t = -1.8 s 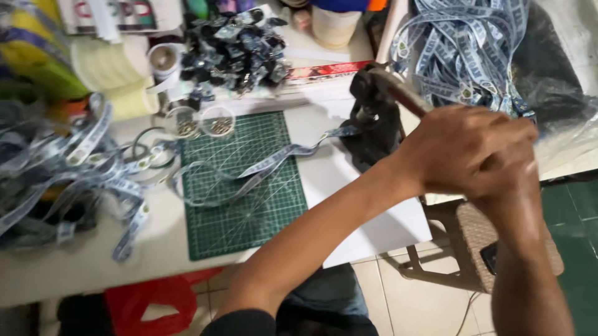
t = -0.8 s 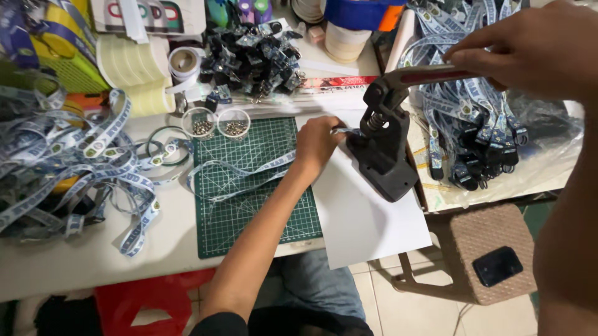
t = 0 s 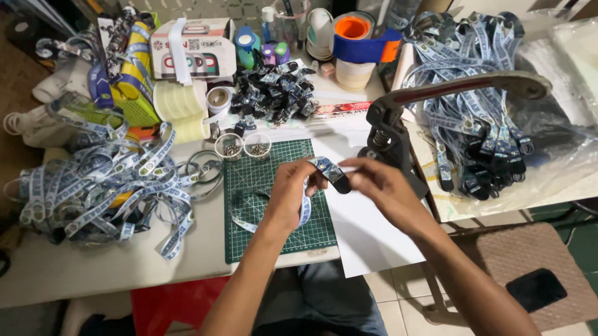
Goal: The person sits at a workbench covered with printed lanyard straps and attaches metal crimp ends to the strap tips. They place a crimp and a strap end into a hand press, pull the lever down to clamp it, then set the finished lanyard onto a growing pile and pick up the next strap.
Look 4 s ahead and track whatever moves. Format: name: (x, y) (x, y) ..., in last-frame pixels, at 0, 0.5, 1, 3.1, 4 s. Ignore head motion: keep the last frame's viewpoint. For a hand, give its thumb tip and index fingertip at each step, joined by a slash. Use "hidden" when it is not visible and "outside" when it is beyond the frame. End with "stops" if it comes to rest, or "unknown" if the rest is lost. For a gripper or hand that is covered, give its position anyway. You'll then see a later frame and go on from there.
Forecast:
blue printed lanyard with black end: (305, 198) (329, 192) (315, 200) hidden hidden
left hand: (315, 165)/(326, 175) (307, 193)/(309, 188) (296, 195)/(293, 193) (149, 223)/(145, 216) (143, 218)/(130, 216)
right hand: (351, 181)/(345, 169) (376, 199)/(369, 188) (374, 204)/(376, 201) (413, 161)/(414, 147) (265, 223)/(260, 215)

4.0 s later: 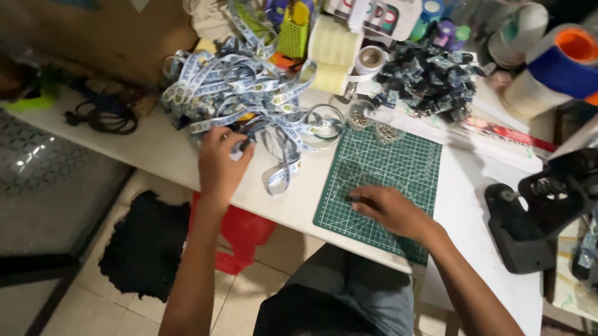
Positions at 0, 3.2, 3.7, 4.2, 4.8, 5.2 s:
blue printed lanyard with black end: hidden (340, 32) (388, 202) (394, 205) (384, 206) (384, 224)
left hand: (250, 145)/(242, 137) (536, 4)/(493, 8) (410, 124)/(411, 133) (391, 156)/(393, 146) (379, 158)/(381, 153) (385, 173)/(384, 166)
right hand: (355, 206)/(350, 195) (386, 127)/(387, 125) (371, 126)/(374, 127) (381, 129)/(381, 129) (406, 125)/(401, 121) (419, 189)/(411, 182)

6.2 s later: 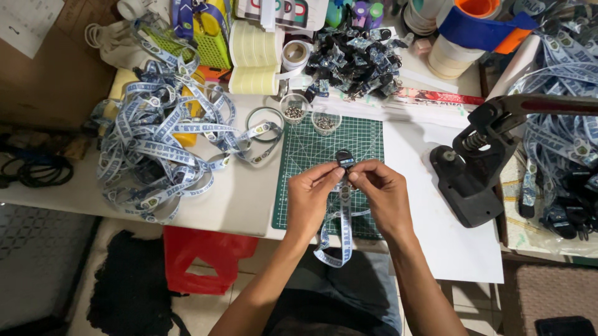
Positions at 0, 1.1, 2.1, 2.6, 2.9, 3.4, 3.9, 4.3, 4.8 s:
blue printed lanyard with black end: (345, 213) (347, 221) (264, 129) (244, 184) (254, 188) (259, 188) (264, 188) (268, 189) (296, 188)
left hand: (340, 172)/(342, 164) (350, 186)/(348, 177) (267, 133)/(261, 121) (299, 159)/(299, 150) (314, 165)/(314, 154) (326, 169)/(320, 149) (333, 177)/(330, 153) (340, 179)/(337, 161) (374, 182)/(369, 168)
right hand: (352, 175)/(351, 173) (358, 184)/(355, 183) (294, 100)/(295, 101) (303, 100)/(305, 96) (346, 149)/(342, 141) (342, 172)/(338, 167) (344, 176)/(344, 172) (346, 177)/(351, 170) (407, 185)/(402, 176)

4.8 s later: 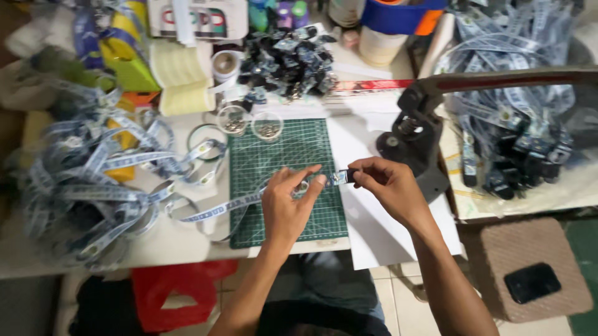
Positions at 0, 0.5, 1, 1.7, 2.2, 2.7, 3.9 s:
blue printed lanyard with black end: (245, 201) (272, 186) (284, 177) (288, 177) (287, 174) (285, 174) (307, 161)
hand press lever: (514, 79) (514, 79) (514, 79) (514, 79) (514, 79) (499, 95) (472, 128)
left hand: (322, 179)/(316, 166) (368, 127)/(367, 127) (389, 135)/(389, 134) (392, 143)/(391, 135) (396, 151)/(396, 142) (395, 153)/(394, 144) (548, 249)/(565, 182)
right hand: (357, 176)/(351, 168) (455, 127)/(452, 119) (414, 117)/(407, 120) (414, 141)/(410, 133) (426, 128)/(423, 128) (527, 119)/(554, 130) (518, 204)/(497, 190)

